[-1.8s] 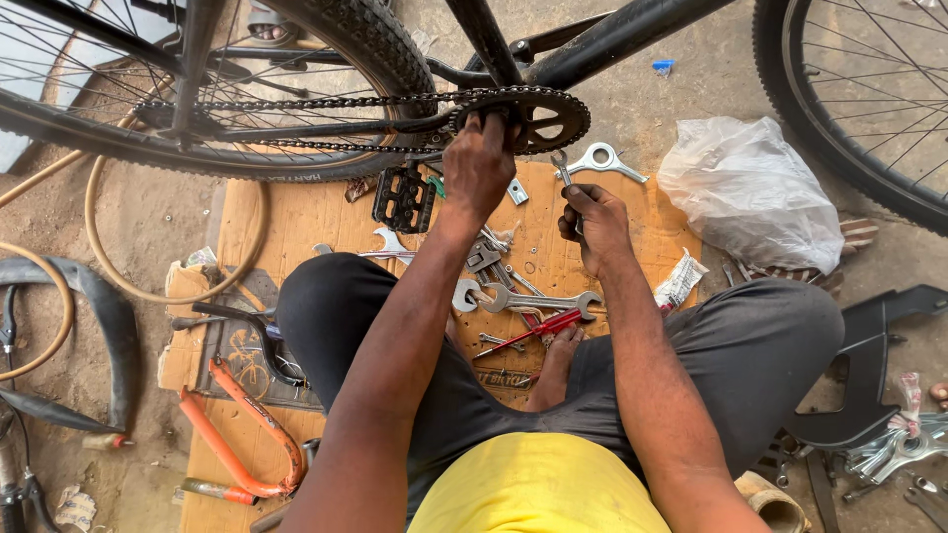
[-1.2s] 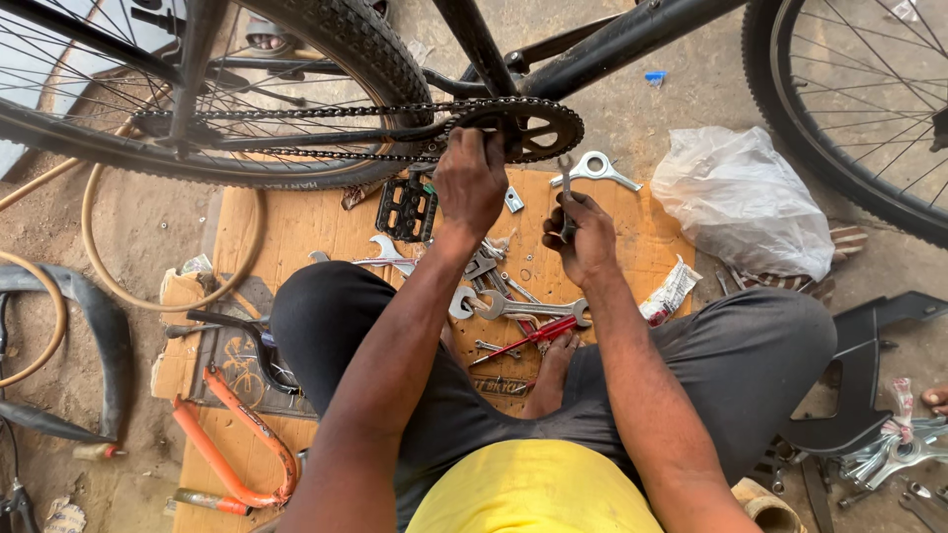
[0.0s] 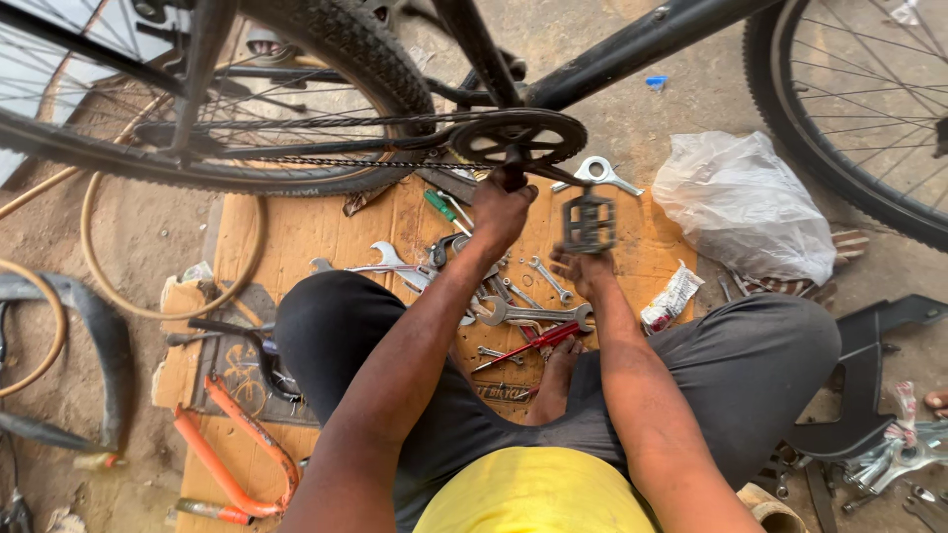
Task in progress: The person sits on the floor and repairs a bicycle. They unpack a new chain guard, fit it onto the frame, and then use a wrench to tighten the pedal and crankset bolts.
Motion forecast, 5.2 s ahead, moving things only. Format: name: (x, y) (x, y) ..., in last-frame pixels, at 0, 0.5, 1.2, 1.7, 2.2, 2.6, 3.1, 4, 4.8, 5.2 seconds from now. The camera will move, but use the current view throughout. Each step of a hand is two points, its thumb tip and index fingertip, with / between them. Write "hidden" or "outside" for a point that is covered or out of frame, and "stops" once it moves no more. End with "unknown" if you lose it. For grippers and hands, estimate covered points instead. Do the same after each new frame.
black bicycle pedal with crank: (588, 224) (660, 184) (643, 177) (627, 182) (625, 184) (625, 182) (628, 178) (634, 180) (644, 180) (637, 178)
left hand: (528, 185)/(522, 178) (512, 160)/(502, 159) (506, 177)/(503, 171) (520, 196)/(513, 158) (513, 195)/(524, 160) (523, 201)/(533, 157) (516, 193)/(527, 157) (508, 172)/(514, 155) (488, 213)/(489, 213) (568, 259)/(552, 247)
right hand: (574, 234)/(566, 235) (608, 193)/(594, 198) (722, 174)/(670, 146) (659, 190)/(680, 136) (659, 196)/(670, 142) (658, 192)/(667, 142) (658, 193)/(671, 142) (656, 187)/(675, 140) (664, 179)/(688, 142) (725, 180)/(755, 151)

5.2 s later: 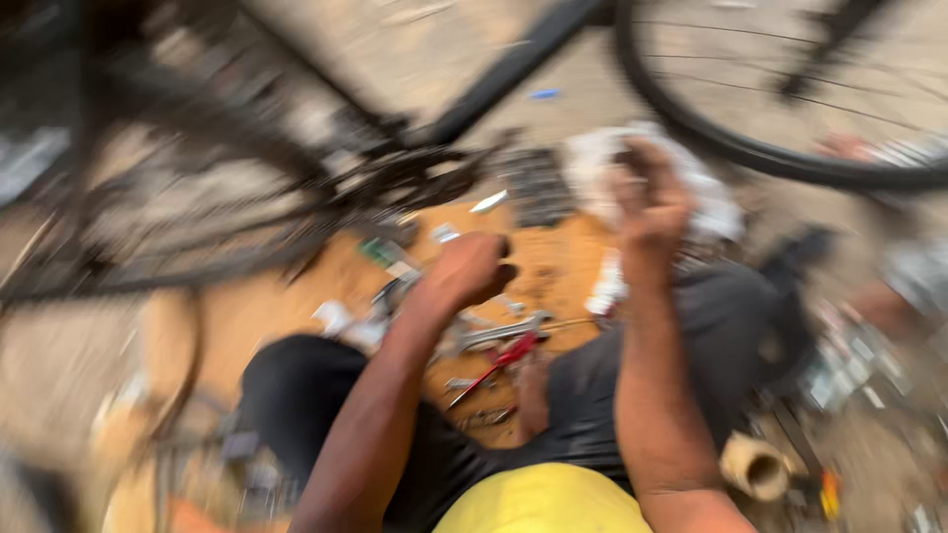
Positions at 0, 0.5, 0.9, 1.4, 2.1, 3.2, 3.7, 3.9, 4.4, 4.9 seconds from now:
black bicycle pedal with crank: (536, 187) (449, 169) (432, 164) (460, 169) (479, 163) (507, 190) (216, 229) (213, 259) (233, 269) (243, 273)
left hand: (509, 273)/(492, 266) (423, 185)/(425, 172) (400, 151)/(394, 149) (413, 130)/(418, 142) (361, 135)/(383, 142) (342, 199)/(355, 201) (300, 258)/(318, 263) (298, 285)/(284, 281) (295, 294)/(287, 295) (295, 292)/(289, 298)
right hand: (608, 169)/(624, 137) (527, 248)/(534, 228) (493, 222)/(498, 195) (458, 210)/(463, 188) (531, 165)/(533, 149) (571, 166)/(541, 151) (348, 350)/(327, 278) (318, 374)/(294, 309) (323, 376)/(300, 330) (324, 377)/(301, 332)

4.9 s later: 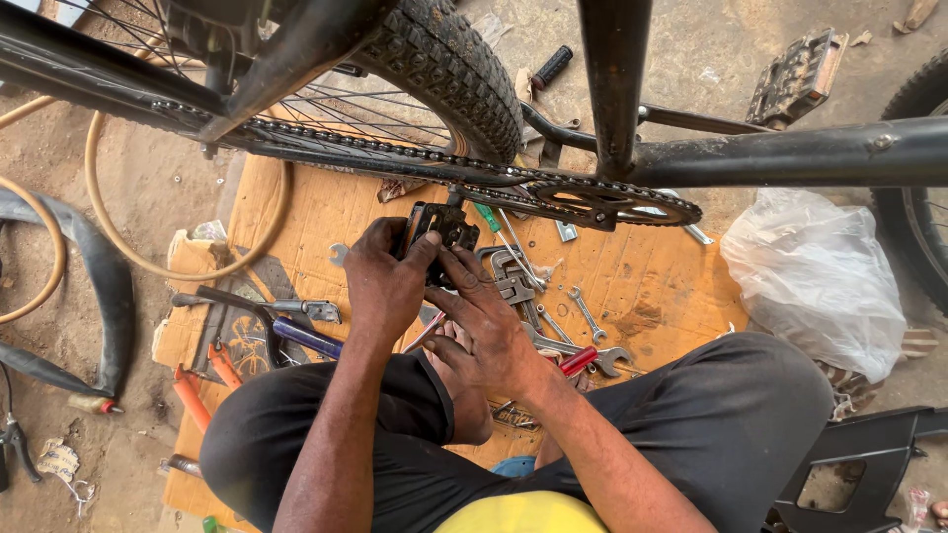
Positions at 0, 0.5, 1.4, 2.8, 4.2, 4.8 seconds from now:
black bicycle pedal with crank: (440, 240) (437, 237) (437, 232) (440, 231) (685, 255) (745, 262)
left hand: (431, 234)/(416, 232) (434, 228)/(416, 227) (437, 207)/(422, 214) (437, 206)/(416, 204) (657, 286)/(657, 245) (627, 283)/(612, 245)
right hand: (422, 342)/(422, 286) (434, 332)/(431, 292) (450, 307)/(454, 288) (458, 301)/(462, 292) (729, 288)/(743, 267) (814, 266)/(830, 254)

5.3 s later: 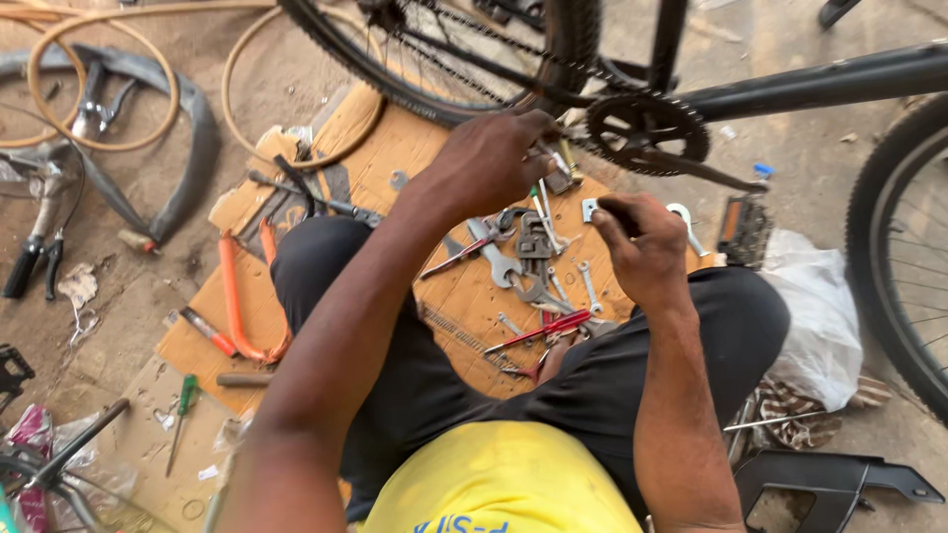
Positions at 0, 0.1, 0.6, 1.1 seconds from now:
left hand: (547, 167)/(544, 130) (510, 158)/(512, 137) (489, 141)/(494, 124) (502, 154)/(505, 137)
right hand: (597, 212)/(604, 202) (565, 219)/(574, 205) (490, 223)/(489, 195) (490, 266)/(501, 245)

